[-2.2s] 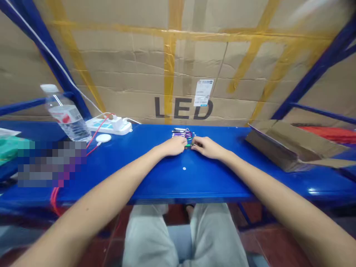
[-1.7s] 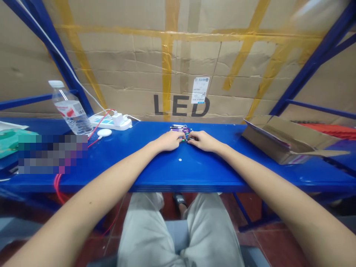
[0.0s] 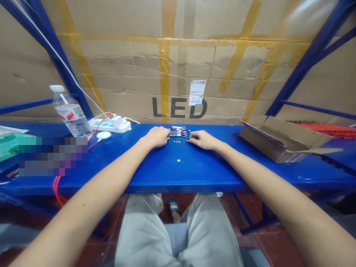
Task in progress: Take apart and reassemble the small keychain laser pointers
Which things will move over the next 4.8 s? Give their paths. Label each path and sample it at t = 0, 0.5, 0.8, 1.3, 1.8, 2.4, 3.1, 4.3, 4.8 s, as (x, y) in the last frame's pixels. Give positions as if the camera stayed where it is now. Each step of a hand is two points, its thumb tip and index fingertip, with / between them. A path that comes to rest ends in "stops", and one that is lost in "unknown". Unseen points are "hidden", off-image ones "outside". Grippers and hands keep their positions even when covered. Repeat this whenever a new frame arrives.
left hand: (168, 137)/(167, 138) (169, 140)/(167, 141) (175, 138)/(179, 139) (171, 138)/(179, 140) (173, 140)/(181, 144) (173, 140)/(183, 143) (169, 144)/(167, 144) (178, 137)/(181, 138) (177, 138)/(180, 139)
right hand: (188, 140)/(190, 142) (189, 141)/(190, 143) (188, 141)/(187, 143) (188, 142)/(187, 143) (188, 142)/(187, 143) (188, 142)/(187, 143) (188, 141)/(188, 143) (185, 137)/(183, 137) (184, 139)/(183, 142)

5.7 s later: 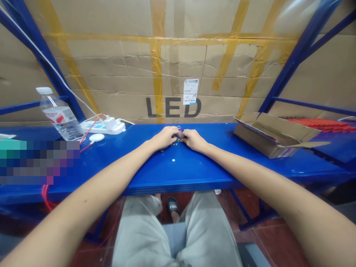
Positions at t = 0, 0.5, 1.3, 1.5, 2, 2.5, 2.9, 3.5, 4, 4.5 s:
green end cap with keychain: hidden hidden hidden (181, 142) (182, 140) (182, 140) (182, 139) (186, 140) (189, 142) (189, 143)
left hand: (176, 137)/(180, 140) (179, 137)/(181, 139) (179, 137)/(183, 135) (172, 131)/(175, 131) (161, 137)/(163, 135) (160, 140)/(164, 140) (161, 139)/(163, 142) (161, 139)/(163, 142) (158, 140)/(163, 143) (157, 134)/(167, 136)
right hand: (181, 140)/(180, 142) (181, 140)/(181, 141) (180, 141)/(182, 141) (180, 141)/(182, 142) (184, 140)/(185, 141) (184, 140)/(185, 141) (185, 140)/(185, 141) (187, 138)/(185, 140) (191, 141)/(187, 142) (188, 137)/(187, 139)

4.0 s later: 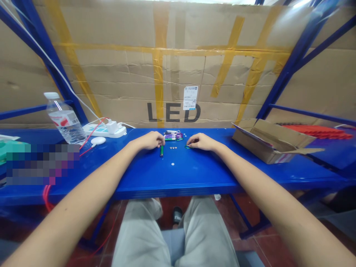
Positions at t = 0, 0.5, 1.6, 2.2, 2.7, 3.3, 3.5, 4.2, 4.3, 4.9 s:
green laser pointer body: (171, 140) (171, 140) (172, 133) (173, 132) (173, 133) (173, 135) (170, 134) hidden hidden hidden
green end cap with keychain: hidden hidden (176, 133) (178, 132) (179, 132) (180, 132) (184, 130) (187, 132) stops
left hand: (158, 144)/(163, 147) (157, 138)/(167, 140) (169, 134)/(173, 133) (174, 133)/(175, 134) (171, 136)/(174, 136) (172, 133)/(176, 135) (172, 134)/(174, 135) (173, 144)/(175, 147) stops
right hand: (190, 145)/(187, 146) (187, 141)/(187, 144) (176, 137)/(174, 135) (174, 134)/(177, 131) (174, 137)/(178, 137) (178, 135)/(179, 136) (180, 133)/(183, 133) (184, 134)/(186, 135) stops

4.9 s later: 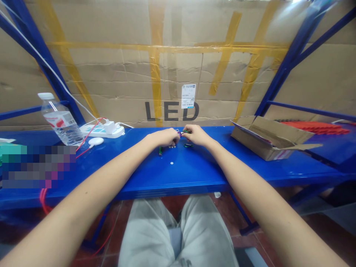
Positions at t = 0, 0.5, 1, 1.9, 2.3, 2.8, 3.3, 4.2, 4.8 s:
green laser pointer body: hidden hidden hidden (148, 140) (154, 150) (157, 151) stops
left hand: (172, 143)/(174, 147) (169, 143)/(173, 146) (169, 143)/(172, 145) (154, 136)/(152, 136) (160, 148)/(156, 147) (160, 146)/(158, 147) (167, 136)/(167, 134) (175, 135)/(175, 134) (177, 135)/(178, 137)
right hand: (182, 135)/(184, 135) (182, 135)/(184, 135) (182, 136)/(184, 136) (180, 138)/(183, 139) (180, 138)/(183, 139) (180, 139)/(183, 140) (177, 137)/(178, 138) (178, 135)/(172, 131) (179, 133)/(175, 135)

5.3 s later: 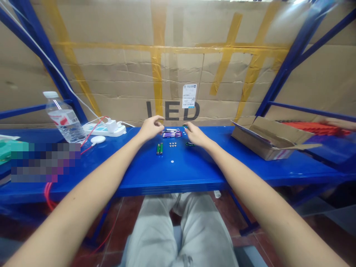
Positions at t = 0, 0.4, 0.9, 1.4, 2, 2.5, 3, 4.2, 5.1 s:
green end cap with keychain: (185, 127) (182, 130) (185, 135) (189, 140) (188, 142) (188, 142) hidden hidden hidden
left hand: (163, 128)/(165, 122) (156, 139)/(157, 138) (157, 143)/(159, 144) (154, 142)/(160, 145) (159, 148)/(161, 145) (159, 147)/(160, 145) (158, 144)/(161, 144) (160, 149)/(163, 139) (159, 145)/(162, 144)
right hand: (185, 128)/(181, 126) (182, 132)/(179, 130) (186, 136)/(182, 134) (193, 141)/(187, 141) (188, 140)/(184, 140) (188, 140)/(184, 140) (183, 140)/(178, 138) (180, 145)/(176, 140) (180, 146)/(176, 140)

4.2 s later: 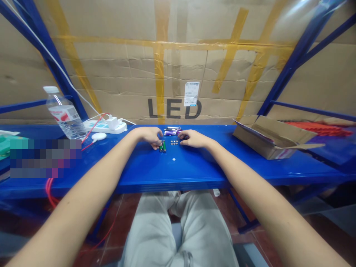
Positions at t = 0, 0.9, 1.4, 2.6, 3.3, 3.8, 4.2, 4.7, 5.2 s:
left hand: (161, 146)/(164, 137) (160, 143)/(163, 142) (158, 143)/(163, 140) (159, 143)/(162, 140) (170, 139)/(173, 139) (169, 140)/(174, 142) (170, 141)/(174, 142) (170, 141)/(174, 143) (164, 131)/(165, 131)

